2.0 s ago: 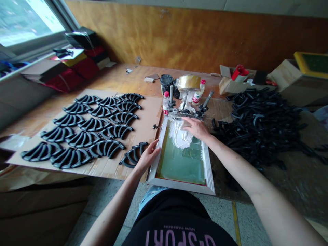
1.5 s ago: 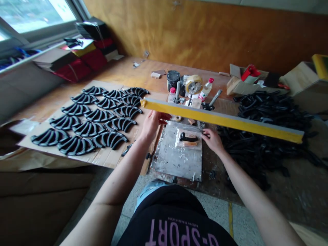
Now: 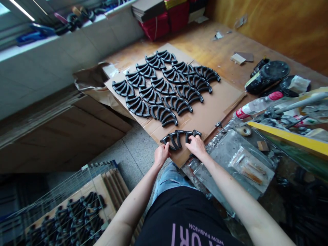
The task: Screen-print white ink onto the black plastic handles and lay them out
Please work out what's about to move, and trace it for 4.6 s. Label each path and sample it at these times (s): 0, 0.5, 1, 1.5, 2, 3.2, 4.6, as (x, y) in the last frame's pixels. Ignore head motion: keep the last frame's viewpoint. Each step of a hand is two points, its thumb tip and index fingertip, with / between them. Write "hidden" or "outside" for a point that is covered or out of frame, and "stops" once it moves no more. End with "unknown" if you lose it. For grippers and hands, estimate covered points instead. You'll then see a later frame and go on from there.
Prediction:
nested bunch of black plastic handles: (183, 138) (183, 136) (182, 135) (181, 136) (188, 127) (227, 87) (227, 87)
black plastic handle: (167, 142) (166, 139) (165, 138) (165, 137) (171, 131) hidden hidden
left hand: (169, 143)/(169, 152) (175, 147)/(175, 143) (176, 142)/(175, 139) (171, 143)/(172, 138) (174, 150)/(175, 141) unknown
right hand: (187, 143)/(188, 138) (185, 143)/(187, 142) (185, 144)/(186, 141) (175, 147)/(176, 139) (179, 139)/(181, 133) (209, 95)/(213, 89) (301, 224)/(305, 227)

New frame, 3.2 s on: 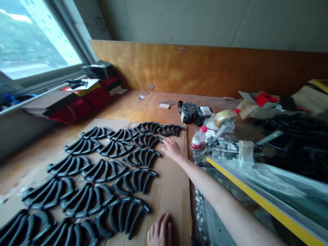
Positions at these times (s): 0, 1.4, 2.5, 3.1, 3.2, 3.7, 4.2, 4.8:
screen-printing frame with green mesh: (272, 195) (272, 195) (272, 195) (292, 217) (283, 237) (241, 220) (241, 220) (266, 164)
small ink-covered squeegee: (246, 152) (246, 152) (246, 152) (246, 152) (246, 152) (262, 194) outside outside
black plastic handle: hidden (299, 210) (245, 199) hidden hidden hidden hidden (245, 198)
right hand: (162, 150)/(162, 142) (306, 216)/(307, 213) (261, 210)/(249, 201) (256, 195)/(248, 185) unknown

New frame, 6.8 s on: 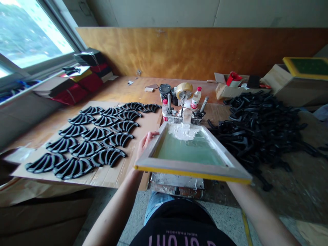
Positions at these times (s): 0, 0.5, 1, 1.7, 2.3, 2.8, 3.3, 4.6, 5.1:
screen-printing frame with green mesh: (187, 149) (192, 142) (187, 155) (183, 158) (183, 160) (196, 124) (181, 123) (185, 157) (183, 158)
small ink-covered squeegee: (187, 118) (187, 118) (187, 118) (182, 148) (184, 121) (190, 116) (190, 116) (190, 116) (185, 134)
black plastic handle: hidden hidden hidden hidden hidden (184, 145) (137, 159) (140, 159) (140, 159)
left hand: (153, 135)/(158, 136) (151, 129)/(158, 130) (155, 139)/(159, 141) (161, 154)/(160, 149) (158, 150)/(158, 145) (154, 126)/(159, 125) (140, 158)/(141, 168) (156, 146)/(160, 144) (161, 155)/(159, 150)

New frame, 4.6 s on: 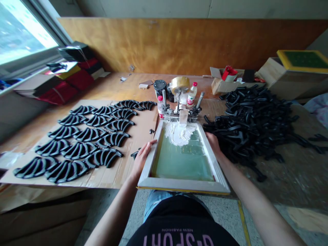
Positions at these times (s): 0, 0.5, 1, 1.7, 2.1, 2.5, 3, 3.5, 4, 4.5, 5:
screen-printing frame with green mesh: (182, 154) (180, 155) (180, 156) (191, 127) (188, 121) (188, 121) (188, 121) (183, 155) (180, 156) (181, 156) (186, 140)
small ink-covered squeegee: (183, 118) (181, 132) (177, 144) (184, 111) (184, 111) (184, 111) (184, 111) (184, 111) (177, 139) (178, 146) (181, 114)
black plastic handle: hidden hidden hidden (182, 143) (164, 153) (129, 168) (131, 163) stops
left hand: (152, 145)/(156, 142) (158, 153)/(156, 148) (158, 153)/(156, 148) (146, 122)/(153, 120) (167, 153)/(171, 157) (132, 166)/(134, 175) (141, 126)/(146, 129) (150, 144)/(155, 142) (158, 153)/(157, 148) (158, 153)/(158, 148) (145, 129)/(153, 127)

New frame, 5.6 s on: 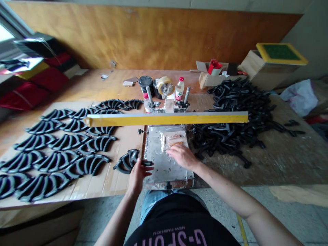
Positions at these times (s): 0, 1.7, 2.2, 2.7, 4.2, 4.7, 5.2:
screen-printing frame with green mesh: (168, 119) (179, 133) (171, 151) (169, 153) (168, 120) stops
small ink-covered squeegee: (170, 106) (170, 106) (170, 106) (168, 134) (171, 106) stops
black plastic handle: (146, 163) (110, 176) (110, 176) (110, 176) (110, 176) (110, 176) (107, 178)
black plastic handle: hidden hidden hidden hidden (156, 149) (108, 187) (107, 185)
left hand: (141, 160)/(147, 163) (125, 125)/(134, 124) (134, 143)/(142, 144) (147, 154)/(146, 148) (151, 153)/(159, 155) (111, 182)/(119, 188) (113, 180)/(122, 184)

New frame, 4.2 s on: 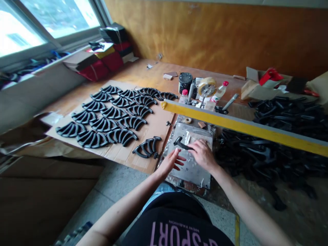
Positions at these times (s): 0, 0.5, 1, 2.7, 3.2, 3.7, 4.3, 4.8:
black plastic handle: (155, 144) (154, 142) (153, 141) (170, 105) (171, 107) hidden hidden hidden
black plastic handle: (149, 146) (148, 146) (148, 145) (166, 105) (167, 106) hidden hidden hidden
black plastic handle: (143, 149) (143, 149) (142, 148) (163, 105) (163, 105) hidden hidden hidden
black plastic handle: (139, 153) (139, 153) (135, 153) (158, 105) (159, 105) hidden hidden hidden
black plastic handle: (183, 145) (132, 160) (132, 158) (154, 107) (156, 104) hidden hidden hidden
black plastic handle: hidden hidden hidden hidden hidden (270, 186) (240, 163) (197, 142)
left hand: (178, 148)/(183, 152) (135, 157)/(138, 165) (136, 156)/(141, 163) (143, 150)/(146, 149) (144, 149)/(145, 149) unknown
right hand: (189, 150)/(187, 148) (151, 147)/(152, 145) (152, 149)/(153, 146) (159, 111)/(162, 109) unknown

